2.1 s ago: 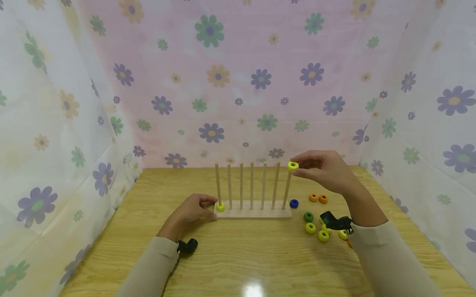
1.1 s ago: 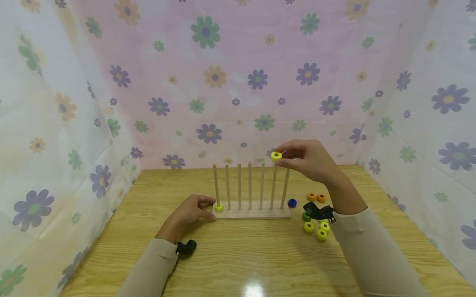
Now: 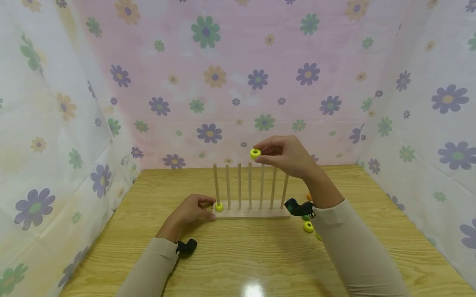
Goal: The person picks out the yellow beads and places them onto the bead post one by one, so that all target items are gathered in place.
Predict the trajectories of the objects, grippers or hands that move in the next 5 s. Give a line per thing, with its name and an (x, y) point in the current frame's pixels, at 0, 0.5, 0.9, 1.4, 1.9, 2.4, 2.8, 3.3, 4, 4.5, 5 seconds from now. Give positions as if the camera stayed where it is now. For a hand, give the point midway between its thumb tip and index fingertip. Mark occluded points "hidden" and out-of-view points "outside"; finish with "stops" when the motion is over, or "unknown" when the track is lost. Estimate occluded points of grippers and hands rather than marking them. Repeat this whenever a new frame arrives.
yellow bead: (255, 153) (244, 155) (237, 157) (229, 159) (221, 160) (217, 160) stops
right hand: (259, 155) (248, 156) (241, 158) (232, 160) (225, 161) (221, 162) stops

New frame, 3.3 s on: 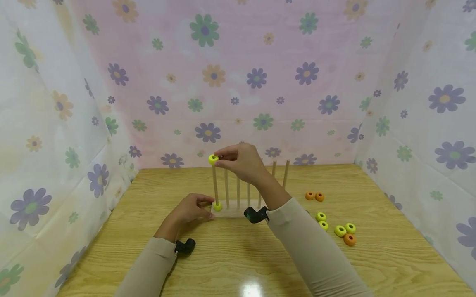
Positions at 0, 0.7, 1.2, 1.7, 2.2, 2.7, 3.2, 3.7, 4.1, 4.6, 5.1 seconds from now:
yellow bead: (213, 159) (213, 161) (213, 161) (212, 161) (218, 202) stops
right hand: (217, 160) (217, 162) (217, 162) (217, 162) (218, 163) (218, 163) (220, 161) (226, 166) (237, 174) (257, 182) (273, 190)

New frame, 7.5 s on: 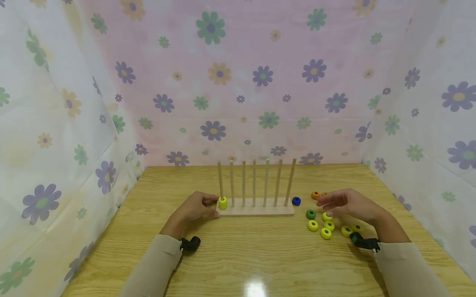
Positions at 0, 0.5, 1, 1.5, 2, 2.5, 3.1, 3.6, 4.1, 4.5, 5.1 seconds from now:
yellow bead: (326, 217) (326, 217) (326, 217) (327, 217) (323, 217) (323, 217) (324, 215) (324, 213) (323, 210) (321, 206) (318, 199)
right hand: (328, 208) (330, 211) (331, 215) (331, 215) (329, 217) (328, 218) (329, 216) (329, 214) (328, 210) (326, 206) (322, 200)

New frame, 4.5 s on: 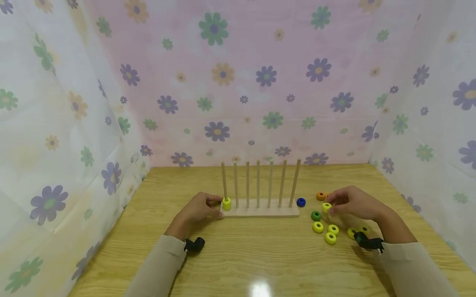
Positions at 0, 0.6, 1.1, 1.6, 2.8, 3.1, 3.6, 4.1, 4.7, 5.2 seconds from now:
yellow bead: (326, 207) (323, 200) (321, 195) (315, 185) (306, 169) (302, 168) (293, 170) (283, 170) (273, 169) (266, 170)
right hand: (332, 208) (328, 202) (326, 195) (321, 186) (311, 171) (307, 170) (298, 172) (288, 172) (278, 172) (271, 171)

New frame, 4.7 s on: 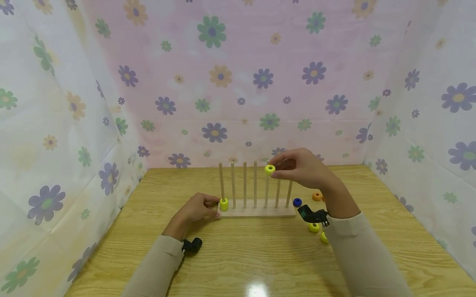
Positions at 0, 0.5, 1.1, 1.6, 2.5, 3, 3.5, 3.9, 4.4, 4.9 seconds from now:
yellow bead: (270, 169) (263, 170) (254, 171) (250, 168) (237, 166) (233, 162) (229, 159) (225, 160) stops
right hand: (275, 172) (267, 172) (259, 173) (254, 171) (242, 167) (236, 165) (233, 161) (229, 162) stops

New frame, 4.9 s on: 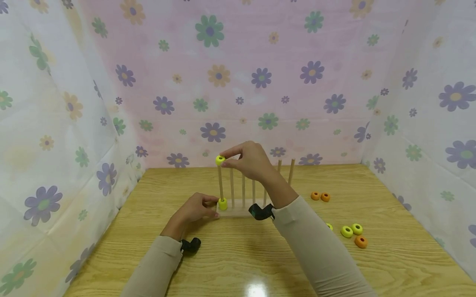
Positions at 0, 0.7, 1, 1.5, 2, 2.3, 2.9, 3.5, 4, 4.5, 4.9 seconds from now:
yellow bead: (220, 160) (220, 158) (219, 160) (219, 161) (218, 162) (218, 162) (222, 197) stops
right hand: (224, 162) (224, 159) (223, 160) (223, 163) (223, 163) (223, 163) (223, 163) (223, 163) (224, 164) (230, 170) (238, 175)

